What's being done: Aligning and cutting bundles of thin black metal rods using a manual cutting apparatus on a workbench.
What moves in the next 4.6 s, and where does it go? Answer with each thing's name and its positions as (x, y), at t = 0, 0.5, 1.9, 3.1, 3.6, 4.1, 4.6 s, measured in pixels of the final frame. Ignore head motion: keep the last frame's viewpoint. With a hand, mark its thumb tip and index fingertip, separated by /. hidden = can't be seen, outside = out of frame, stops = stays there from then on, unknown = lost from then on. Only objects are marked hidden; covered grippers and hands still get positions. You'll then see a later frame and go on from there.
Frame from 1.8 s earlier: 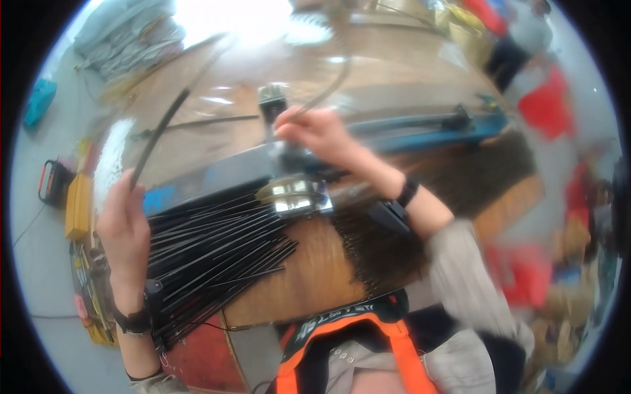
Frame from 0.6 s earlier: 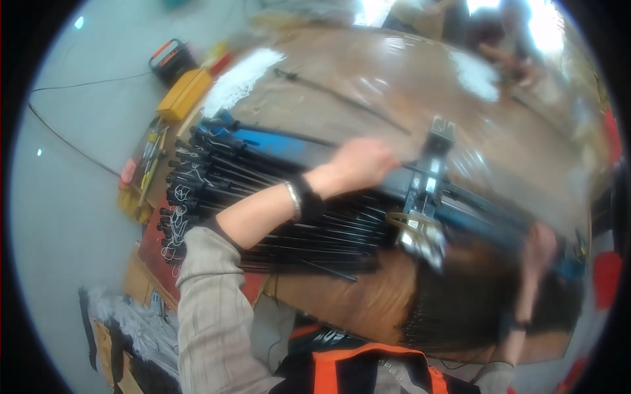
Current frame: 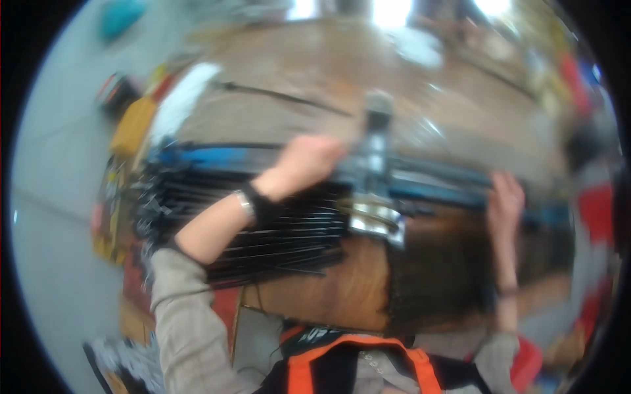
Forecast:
black metal shaft with end cap: (261, 146) (271, 147) (275, 92) stops
black metal shaft with end cap: hidden hidden (248, 272) (332, 283) (451, 190) (465, 202) (437, 184)
long thin coil spring: hidden hidden (456, 270) (455, 300) (517, 251) (532, 263) (505, 246)
metal sliding carriage: (503, 190) (535, 202) stops
left hand: (345, 153)/(335, 155) (336, 150)/(332, 152) (288, 260)/(283, 250) (367, 277)/(375, 274) (456, 214)/(477, 210) (466, 222)/(490, 219) (439, 197)/(463, 195)
right hand: (496, 195)/(498, 181) (431, 225)/(436, 210) (417, 264)/(420, 259) (401, 291)/(411, 275) (508, 241)/(522, 227) (542, 247)/(549, 244) (497, 252)/(508, 241)

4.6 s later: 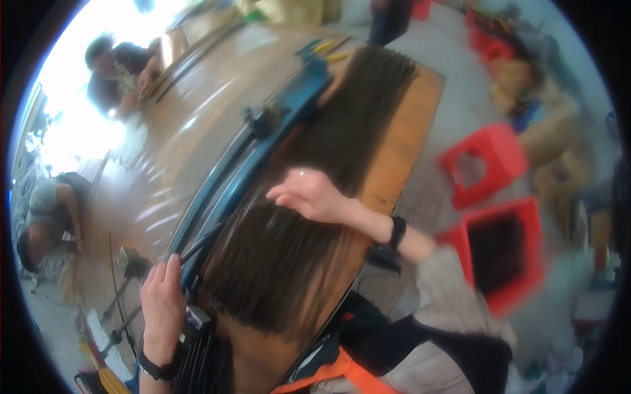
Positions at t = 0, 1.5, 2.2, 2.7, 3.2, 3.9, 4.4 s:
black metal shaft with end cap: (163, 281) (132, 378) (139, 339) (141, 334) (145, 322) (135, 335) (132, 321)
long thin coil spring: (268, 201) (116, 262) (204, 205) hidden hidden hidden hidden
metal sliding carriage: (261, 120) (261, 120) (252, 133) (261, 120) stops
left hand: (180, 274)/(184, 251) (135, 377)/(124, 367) (155, 298)/(155, 300) (153, 299)/(155, 304) (148, 303)/(150, 305) (149, 331)/(142, 325) (212, 362)/(202, 360)
right hand: (272, 214)/(263, 196) (154, 269)/(157, 268) (237, 147)/(238, 145) (238, 239)/(221, 235) (213, 282)/(203, 274) (305, 284)/(295, 284) (261, 321)/(261, 315)

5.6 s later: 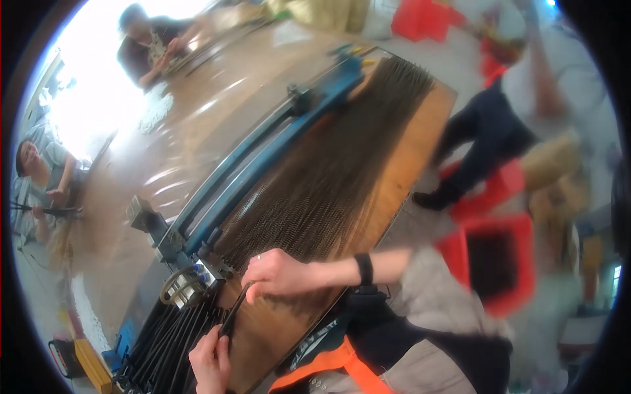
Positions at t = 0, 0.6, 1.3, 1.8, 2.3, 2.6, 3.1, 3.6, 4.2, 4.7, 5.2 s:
black metal shaft with end cap: (212, 350) (158, 317) (166, 283) (166, 300) (94, 337) (113, 360) (131, 322) (132, 302) (133, 297) (138, 277) (131, 272)
long thin coil spring: (306, 231) (260, 197) (275, 210) (249, 228) (154, 175) (89, 210) (224, 181) (227, 173) hidden hidden hidden
metal sliding carriage: (300, 100) (300, 100) (300, 100) (300, 100) (300, 100) (300, 100) (279, 115) (288, 109) (300, 100) stops
left hand: (220, 337)/(217, 327) (175, 307)/(173, 287) (166, 282)/(174, 256) (161, 303)/(162, 281) (99, 340)/(91, 330) (120, 364)/(111, 355) (140, 316)/(136, 310) (159, 260)/(157, 265) (151, 261)/(152, 266) (146, 260)/(146, 260) (138, 308)/(129, 297)
right hand: (250, 304)/(243, 285) (256, 220)/(243, 200) (241, 217)/(233, 188) (216, 255)/(204, 224) (161, 234)/(159, 231) (146, 257)/(147, 253) (256, 134)/(254, 134) (272, 121)/(271, 119) (256, 220)/(242, 210) (229, 234)/(216, 220) (300, 287)/(276, 279)

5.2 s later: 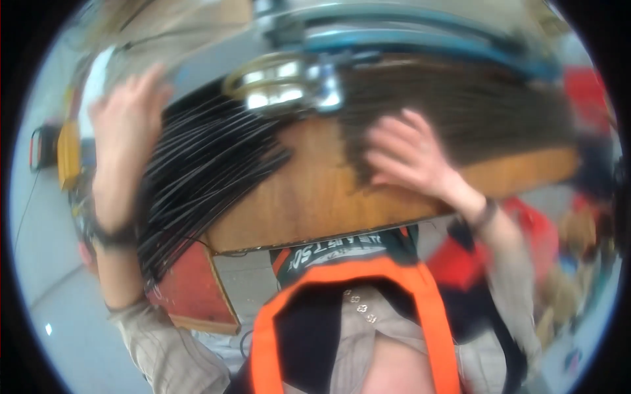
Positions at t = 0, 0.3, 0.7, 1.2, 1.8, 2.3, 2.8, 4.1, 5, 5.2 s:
black metal shaft with end cap: hidden (203, 218) (218, 205) (254, 209) (353, 33) (372, 33) (261, 47) (93, 145) (141, 85) (144, 84)
long thin coil spring: hidden (435, 159) (430, 150) (431, 176) (492, 100) (511, 108) (466, 66) outside (390, 12) (396, 17)
metal sliding carriage: (513, 44) (513, 44) (513, 44) (513, 44) (513, 44) (513, 44) (513, 44) (513, 44) (496, 31) (496, 35)
left hand: (160, 85)/(158, 66) (226, 191)/(220, 183) (243, 190)/(243, 178) (284, 198)/(291, 188) (367, 52)/(403, 36) (381, 51)/(416, 36) (293, 37)/(337, 10) (95, 151)/(91, 136) (223, 37)/(218, 39) (230, 36)/(224, 41)
right hand: (382, 180)/(375, 153) (379, 163)/(387, 156) (351, 159)/(352, 148) (361, 184)/(350, 163) (489, 88)/(499, 72) (521, 94)/(531, 89) (460, 69)/(470, 43) (232, 13)/(231, 12) (485, 26)/(483, 25) (481, 26)/(480, 24)

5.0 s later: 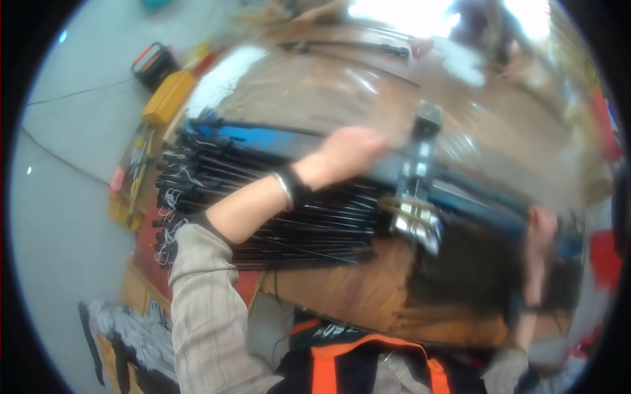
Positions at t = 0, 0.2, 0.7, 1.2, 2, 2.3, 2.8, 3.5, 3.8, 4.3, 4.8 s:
black metal shaft with end cap: (306, 133) (306, 133) (312, 135) (335, 139) (327, 111) hidden hidden hidden hidden hidden hidden
black metal shaft with end cap: hidden hidden hidden hidden hidden hidden (290, 258) (329, 261) (330, 268) (363, 273) (402, 199)
long thin coil spring: hidden hidden hidden hidden hidden hidden (456, 309) (466, 298) (458, 312) (479, 303) (496, 253)
metal sliding carriage: (540, 219) (539, 221) (537, 220) (550, 230) stops
left hand: (382, 152)/(377, 150) (384, 154)/(378, 153) (385, 160)/(383, 155) (385, 149)/(378, 151) (342, 118)/(345, 112) (340, 145)/(350, 130) (331, 247)/(333, 239) (334, 264)/(350, 256) (333, 275)/(351, 267) (368, 276)/(379, 264) (412, 216)/(423, 214)
right hand: (534, 214)/(533, 213) (531, 213)/(531, 211) (530, 214)/(531, 211) (476, 242)/(481, 229) (436, 291)/(441, 283) (409, 334)/(410, 328) (415, 306)/(413, 299) (415, 274)/(412, 266) (407, 289)/(413, 280) (432, 290)/(444, 277) (494, 258)/(507, 248)

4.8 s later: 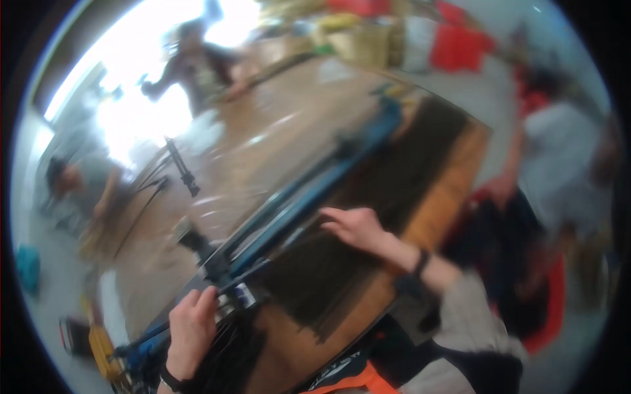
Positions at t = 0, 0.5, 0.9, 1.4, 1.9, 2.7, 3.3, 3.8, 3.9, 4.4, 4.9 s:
black metal shaft with end cap: (197, 310) (203, 274) (197, 310) (119, 322) (138, 357) (157, 313) (161, 311) (167, 305) (168, 305) (181, 286) hidden
long thin coil spring: (320, 225) (308, 217) (291, 255) (207, 207) (134, 219) (274, 199) (272, 201) hidden hidden hidden hidden
metal sliding carriage: (345, 147) (345, 147) (345, 147) (345, 147) (345, 147) (330, 147) (330, 150) (234, 241) stops
left hand: (217, 307)/(219, 299) (210, 279)/(213, 259) (219, 305)/(221, 286) (124, 329)/(118, 318) (140, 363)/(133, 354) (194, 275)/(191, 277) (193, 276)/(192, 279) (192, 278)/(191, 283) (192, 278)/(191, 283) (186, 275)/(185, 272) (195, 333)/(188, 326)
right hand: (325, 229)/(322, 210) (308, 208)/(306, 186) (264, 268)/(254, 251) (261, 222)/(257, 218) (189, 272)/(187, 268) (325, 155)/(323, 154) (321, 155)/(319, 154) (294, 259)/(281, 252) (289, 263)/(276, 253) (265, 265)/(262, 253) (347, 317)/(342, 316)

